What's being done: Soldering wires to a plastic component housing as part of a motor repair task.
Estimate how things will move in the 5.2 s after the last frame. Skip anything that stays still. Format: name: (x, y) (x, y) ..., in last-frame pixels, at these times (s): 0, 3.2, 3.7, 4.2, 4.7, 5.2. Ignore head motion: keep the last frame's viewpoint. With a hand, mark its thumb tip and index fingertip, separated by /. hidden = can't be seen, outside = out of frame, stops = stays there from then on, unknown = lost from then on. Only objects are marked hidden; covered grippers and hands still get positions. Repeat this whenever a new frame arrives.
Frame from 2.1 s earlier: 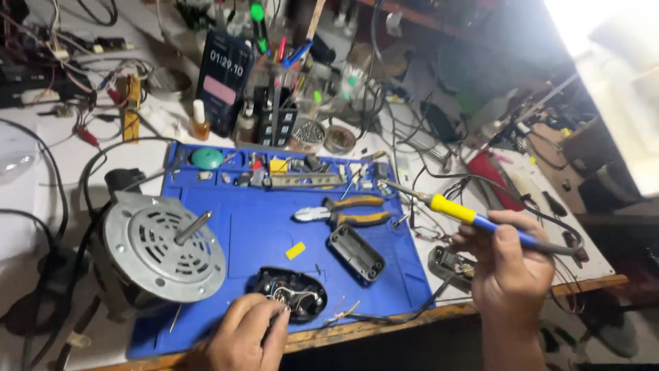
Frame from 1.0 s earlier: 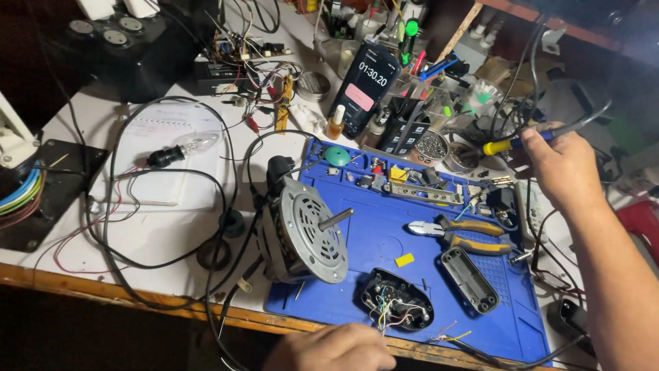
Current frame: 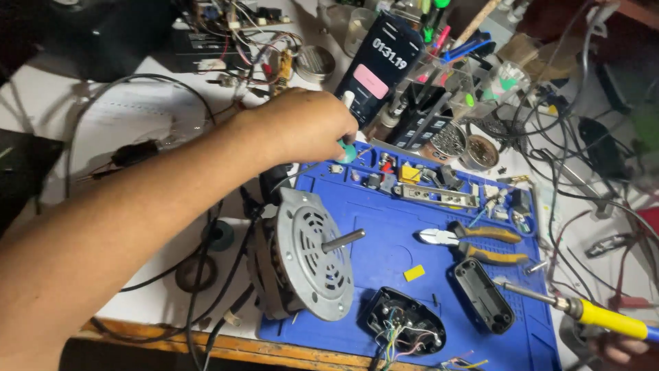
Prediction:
yellow and blue soldering iron: (614, 321) hidden hidden (503, 324) outside outside
teal spool of solder wire: (217, 235) (103, 244) (125, 264) outside outside outside
left hand: (339, 159)/(343, 147) (99, 272)/(98, 234) (107, 271)/(128, 268) outside outside outside

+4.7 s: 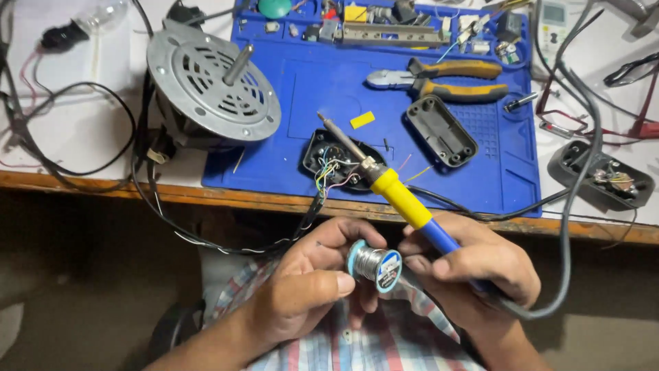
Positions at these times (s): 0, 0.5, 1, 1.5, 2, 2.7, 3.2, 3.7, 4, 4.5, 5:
yellow and blue soldering iron: (403, 200) (463, 227) (551, 215) (528, 209) (540, 218) stops
teal spool of solder wire: (374, 266) (370, 258) (344, 156) (359, 141) (357, 141) (356, 140) (356, 139) (358, 140) (359, 140) (361, 140) hidden
black cord with pink and yellow leads: (448, 204) (448, 204) (448, 204) (448, 204) (448, 204) (448, 204) (448, 204) (448, 204) (448, 204) (448, 204) (432, 197)
left hand: (350, 286)/(379, 248) (398, 274)/(413, 262) (370, 173)/(367, 177) (382, 160)/(378, 165) (378, 161)/(369, 169) (375, 158)/(361, 172) (372, 157)/(357, 172) (369, 160)/(354, 173) (374, 161)/(357, 173) (373, 161)/(358, 172) (401, 168)/(359, 179)
right hand: (414, 265)/(437, 277) (463, 287)/(459, 270) (629, 263)/(610, 230) (609, 231)/(583, 218) (600, 238)/(588, 226) (588, 236)/(582, 226) (588, 236)/(581, 225) (591, 235)/(581, 224) (588, 236)/(583, 226) (593, 239)/(582, 224) (598, 239)/(586, 226)

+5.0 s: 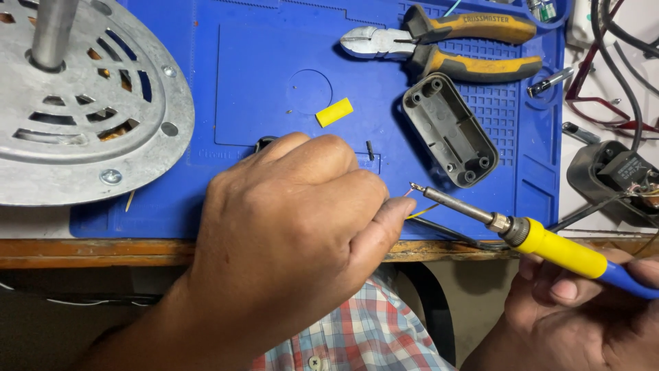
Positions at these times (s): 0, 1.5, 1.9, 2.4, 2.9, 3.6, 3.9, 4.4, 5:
yellow and blue soldering iron: (562, 249) (563, 250) (573, 248) (561, 264) (553, 260) (520, 280) (525, 272) (347, 184) (394, 156)
black plastic switch housing with wires: (266, 142) (266, 142) (266, 142) (266, 142) (266, 142) (300, 184) (303, 183) stops
black cord with pink and yellow leads: (438, 228) (439, 230) (440, 229) (426, 237) (426, 237) (426, 237) (426, 237) (346, 233) (374, 235)
left hand: (402, 201)/(339, 229) (388, 192)/(351, 233) (395, 194)/(355, 222) (268, 214)/(239, 222) (216, 229)/(190, 218) (298, 225)/(282, 249) (325, 235)/(317, 246) (324, 241)/(318, 249) (347, 233)/(339, 241)
right hand: (648, 292)/(631, 269) (617, 297)/(634, 271) outside/(649, 262) (628, 317)/(564, 311) (598, 316)/(556, 307) (603, 351)/(538, 329) (616, 342)/(561, 315) (367, 286)/(367, 290) (395, 254)/(411, 274)

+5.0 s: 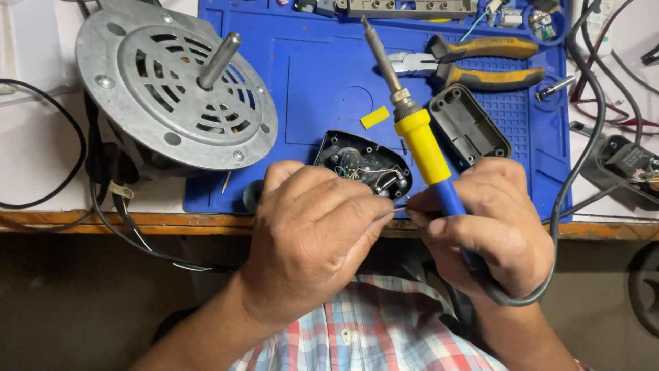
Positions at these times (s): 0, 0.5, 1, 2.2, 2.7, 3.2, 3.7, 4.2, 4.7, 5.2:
yellow and blue soldering iron: (423, 148) (479, 145) (554, 182) (553, 240) (553, 240) (550, 240) (559, 243) (562, 244) (562, 242) (565, 234)
black plastic switch housing with wires: (362, 167) (380, 162) (395, 146) (426, 153) stops
black cord with pink and yellow leads: (410, 208) (455, 198) (484, 203) (484, 203) (476, 202) (473, 203) (471, 206) (469, 209) (465, 211) (459, 213)
left hand: (391, 203)/(387, 207) (405, 191)/(403, 198) (418, 164)/(422, 179) (393, 147)/(428, 164) (395, 139)/(420, 171) (399, 135)/(423, 170) (396, 136)/(421, 171) (397, 136)/(423, 169) (397, 137)/(424, 166) (423, 184)/(412, 172)
right hand: (427, 219)/(440, 232) (445, 220)/(486, 231) (604, 269)/(561, 243) (613, 274)/(567, 256) (617, 269)/(573, 256) (619, 271)/(574, 259) (624, 275)/(578, 265) (627, 275)/(582, 266) (626, 275)/(584, 268) (631, 268)/(588, 263)

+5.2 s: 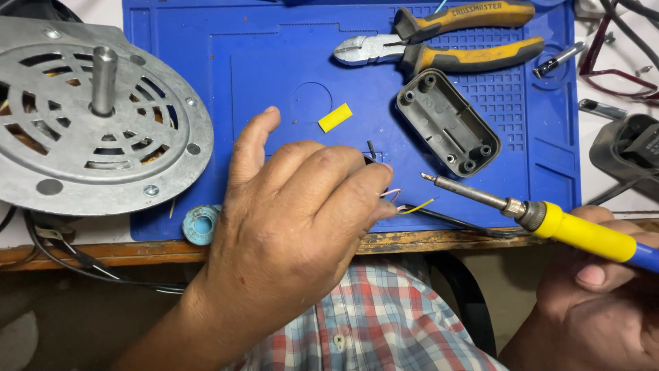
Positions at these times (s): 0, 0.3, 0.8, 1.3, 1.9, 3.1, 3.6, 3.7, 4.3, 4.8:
yellow and blue soldering iron: (584, 233) (592, 222) (570, 196) (566, 193) (563, 193) (569, 194) (565, 187) (565, 181) (547, 181) (557, 192)
black plastic switch housing with wires: (367, 161) (330, 179) (315, 190) (307, 201) (323, 198) (304, 193) (360, 194) (360, 193) (341, 185) (344, 183)
left hand: (393, 194)/(377, 182) (335, 226)/(323, 197) (306, 219)/(321, 213) (280, 230)/(290, 242) (333, 254)/(339, 267) (307, 234)/(307, 234) (318, 203)/(318, 224) (319, 201)/(316, 225) (309, 202)/(299, 233) (307, 199)/(304, 231)
right hand: outside/(612, 267) outside/(642, 242) outside/(649, 208) outside/(643, 205) outside/(642, 205) outside/(643, 203) outside/(630, 199) (637, 203)/(616, 217) (647, 187)/(629, 179) (608, 187)/(627, 206)

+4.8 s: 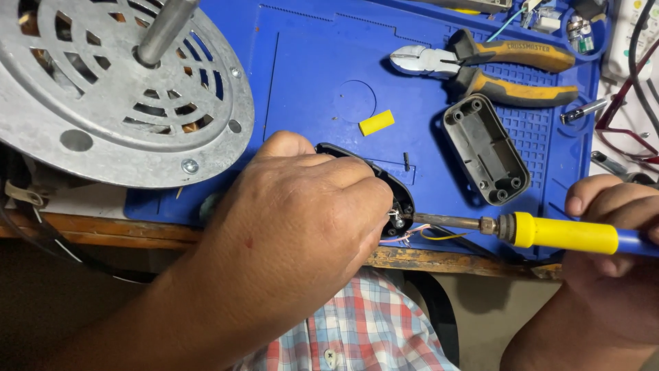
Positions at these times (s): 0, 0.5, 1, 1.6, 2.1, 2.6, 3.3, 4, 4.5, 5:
yellow and blue soldering iron: (565, 234) (568, 237) (560, 231) (559, 232) (558, 231) (558, 233) (562, 234) (559, 234) (558, 222) (555, 219)
left hand: (341, 205)/(340, 241) (344, 202)/(345, 239) (348, 198)/(344, 237) (351, 200)/(348, 238) (354, 197)/(349, 235) (353, 197)/(350, 233) (347, 205)/(354, 231) (333, 208)/(351, 235) (334, 202)/(351, 234) (342, 201)/(353, 235)
right hand: (616, 237)/(629, 258) (641, 244)/(627, 260) (628, 246)/(623, 258) (641, 245)/(625, 255) (612, 241)/(621, 252) (582, 229)/(613, 259) (633, 243)/(626, 257) (633, 248)/(615, 260) (601, 241)/(626, 231) (607, 238)/(620, 222)

